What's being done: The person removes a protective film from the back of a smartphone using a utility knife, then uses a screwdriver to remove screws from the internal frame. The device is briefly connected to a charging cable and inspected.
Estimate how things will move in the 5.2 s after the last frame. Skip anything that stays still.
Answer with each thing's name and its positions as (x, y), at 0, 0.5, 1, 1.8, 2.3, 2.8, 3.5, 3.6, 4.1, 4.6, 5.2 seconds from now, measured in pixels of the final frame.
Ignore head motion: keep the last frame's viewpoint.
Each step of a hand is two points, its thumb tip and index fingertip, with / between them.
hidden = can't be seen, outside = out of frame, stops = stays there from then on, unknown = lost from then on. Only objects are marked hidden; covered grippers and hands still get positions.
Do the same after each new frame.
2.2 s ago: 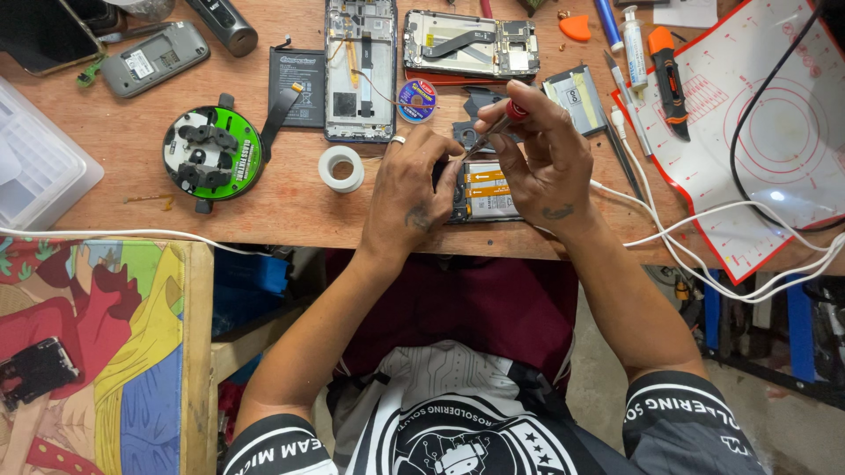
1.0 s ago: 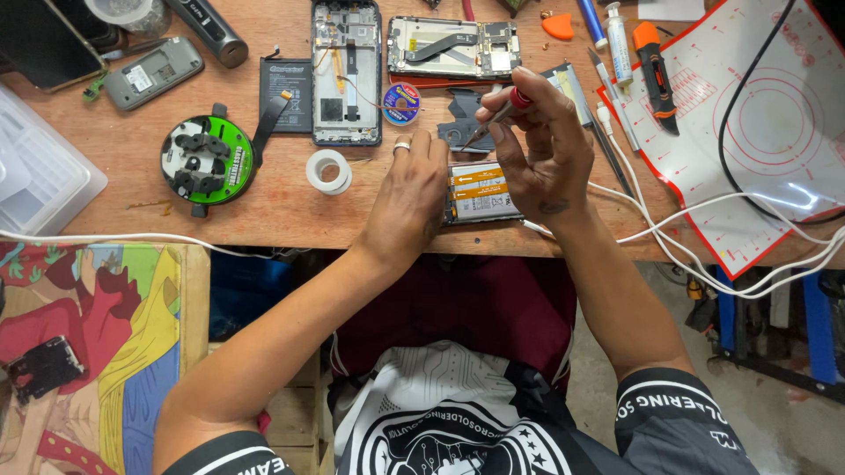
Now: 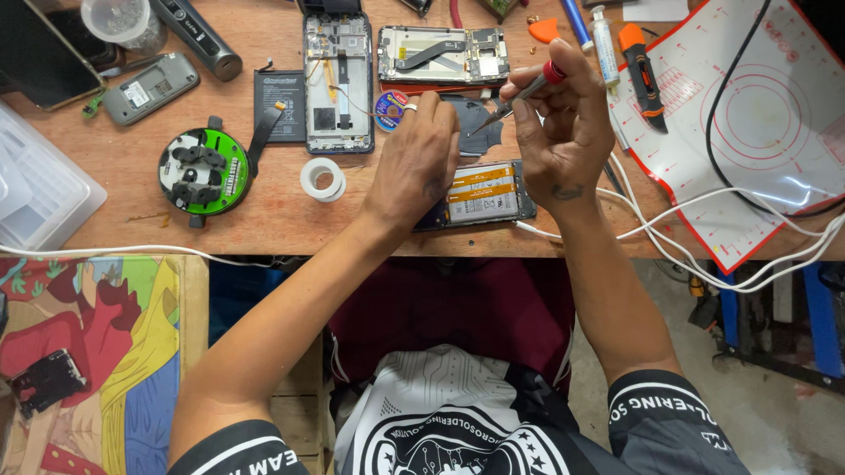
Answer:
red-capped precision screwdriver: (520, 96) (474, 124) (448, 144) (427, 166) (437, 160) (439, 155) (435, 153) (435, 161) (440, 156) (440, 157) (465, 137)
opened smartphone with orange-taped battery: (474, 194) (466, 190) (460, 189) (452, 190) (456, 190) stops
left hand: (452, 138)/(449, 125) (454, 217)/(427, 150) (445, 223)/(420, 152) (447, 223)/(417, 151) (444, 222)/(419, 152) (444, 222)/(417, 153) (442, 220)/(415, 156) (442, 221)/(418, 154) (443, 223)/(418, 154) (443, 222)/(417, 157) (434, 192)/(428, 182)
right hand: (518, 103)/(555, 52) (466, 139)/(484, 86) (443, 162)/(443, 115) (427, 182)/(417, 152) (432, 186)/(431, 150) (434, 176)/(427, 138) (432, 177)/(428, 137) (429, 186)/(426, 147) (438, 176)/(430, 142) (436, 177)/(434, 138) (467, 143)/(476, 101)

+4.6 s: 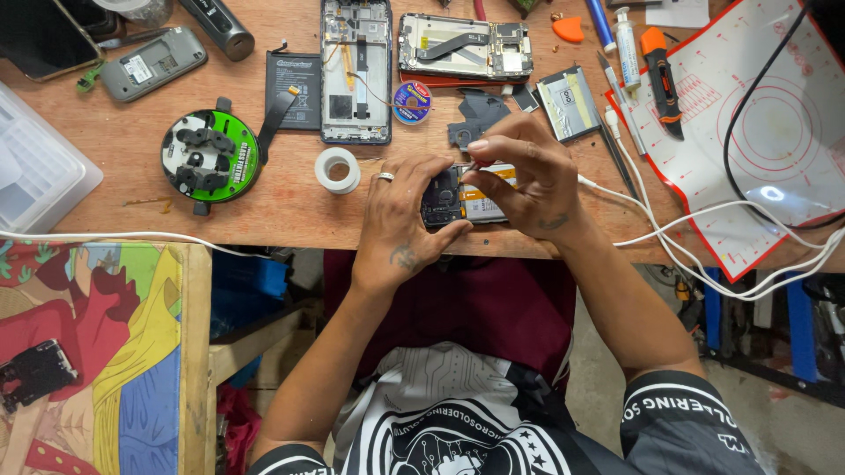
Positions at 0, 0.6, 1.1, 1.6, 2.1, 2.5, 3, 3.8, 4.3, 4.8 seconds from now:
red-capped precision screwdriver: (477, 162) (504, 143) (512, 149) (524, 146) (581, 111) (575, 110) (506, 174) (484, 197) (479, 190) (479, 190)
left hand: (468, 227)/(448, 159) (461, 196)/(455, 186) (458, 195)/(456, 178) (445, 204)/(455, 177) (473, 142)/(475, 131) (461, 110)/(476, 120) (451, 235)/(450, 165) (447, 228)/(444, 159) stops
right hand: (468, 182)/(475, 142) (505, 149)/(522, 107) (512, 154)/(530, 114) (520, 151)/(544, 111) (583, 116)/(625, 72) (572, 117)/(612, 71) (504, 181)/(525, 140) (482, 206)/(491, 179) (460, 208)/(478, 169) (456, 207)/(482, 170)

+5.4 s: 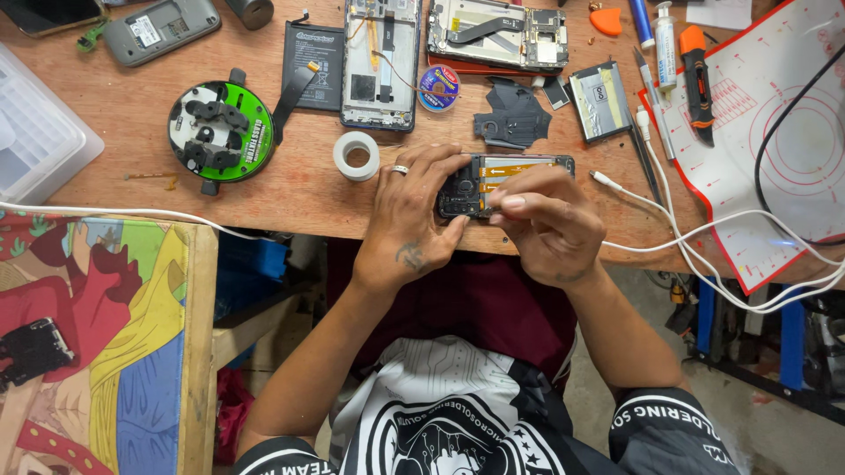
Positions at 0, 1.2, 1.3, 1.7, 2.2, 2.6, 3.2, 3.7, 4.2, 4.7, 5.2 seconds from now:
red-capped precision screwdriver: (503, 208) (512, 209) (507, 205) (505, 203) (508, 196) (513, 195) (513, 193) (541, 190) (553, 193) (573, 193) (573, 200)
left hand: (463, 224)/(466, 157) (460, 224)/(464, 155) (461, 224)/(464, 156) (461, 222)/(464, 155) (463, 223)/(466, 156) (464, 224)/(468, 158) (463, 225)/(469, 161) (477, 226)/(476, 212) (477, 213)/(473, 202) (477, 223)/(477, 210) (475, 216)/(471, 209)
right hand: (492, 220)/(507, 198) (495, 219)/(508, 198) (502, 213)/(506, 194) (503, 215)/(506, 195) (500, 209)/(516, 175) (511, 218)/(527, 176) (503, 208)/(527, 175) (529, 202)/(572, 165) (541, 205)/(586, 168) (561, 204)/(611, 167) (563, 211)/(610, 173)

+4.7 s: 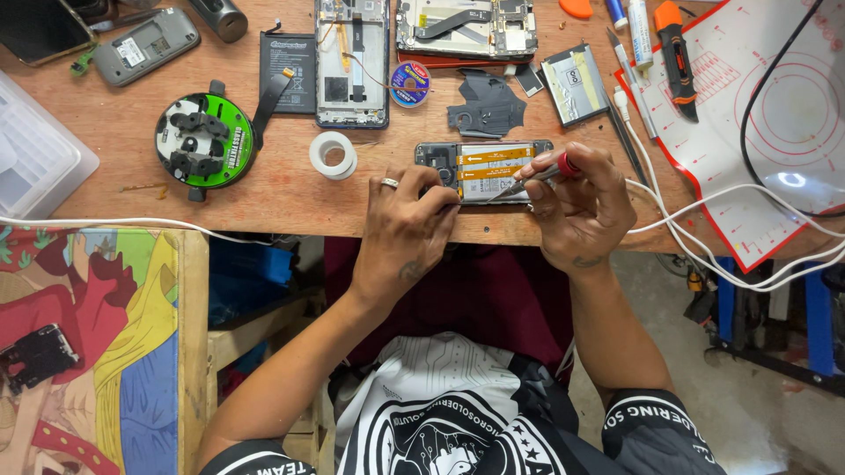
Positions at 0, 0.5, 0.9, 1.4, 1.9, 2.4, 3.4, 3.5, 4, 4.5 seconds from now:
red-capped precision screwdriver: (540, 175) (541, 182) (546, 187) (548, 186) (547, 183) (550, 176) (550, 176) (550, 175) (559, 174) (562, 167)
left hand: (455, 213)/(453, 201) (453, 207)/(448, 200) (447, 215)/(448, 193) (449, 205)/(450, 191) (449, 195)/(452, 189) (445, 204)/(449, 192) (453, 200)/(454, 185) (456, 199)/(457, 181) (480, 117)/(488, 106) (470, 211)/(445, 118)
right hand: (531, 187)/(571, 145) (534, 194)/(572, 152) (538, 196)/(577, 156) (540, 196)/(578, 156) (541, 191)/(576, 149) (545, 182)/(577, 141) (544, 184)/(579, 140) (543, 185)/(577, 140) (551, 182)/(585, 140) (558, 174)/(600, 131)

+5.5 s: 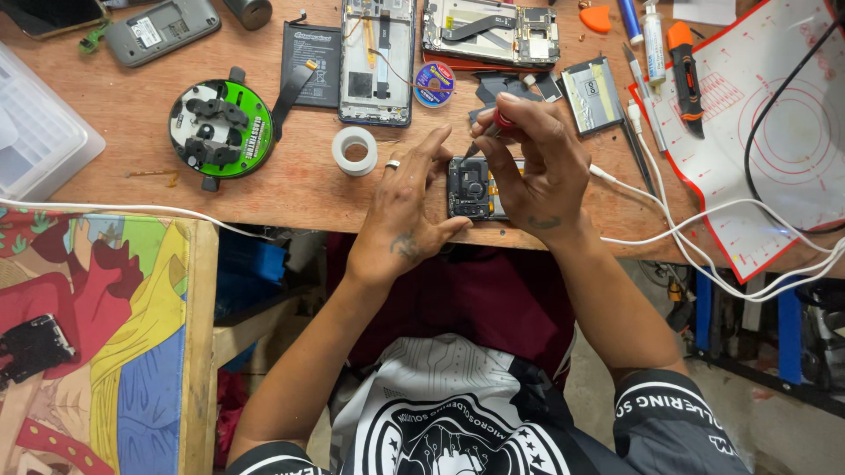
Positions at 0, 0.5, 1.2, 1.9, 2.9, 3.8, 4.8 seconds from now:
red-capped precision screwdriver: (490, 132) (478, 127) (467, 134) (481, 134) (482, 130) (486, 128) (498, 124)
left hand: (468, 230)/(446, 122) (467, 226)/(446, 116) (470, 224)/(447, 115) (471, 221)/(451, 116) (473, 223)/(455, 117) (474, 222)/(454, 120) (474, 205)/(451, 126)
right hand: (481, 141)/(504, 98) (469, 138)/(486, 95) (456, 144)/(465, 113) (468, 151)/(476, 111) (483, 141)/(484, 106) (478, 143)/(489, 102) (491, 138)/(516, 95)

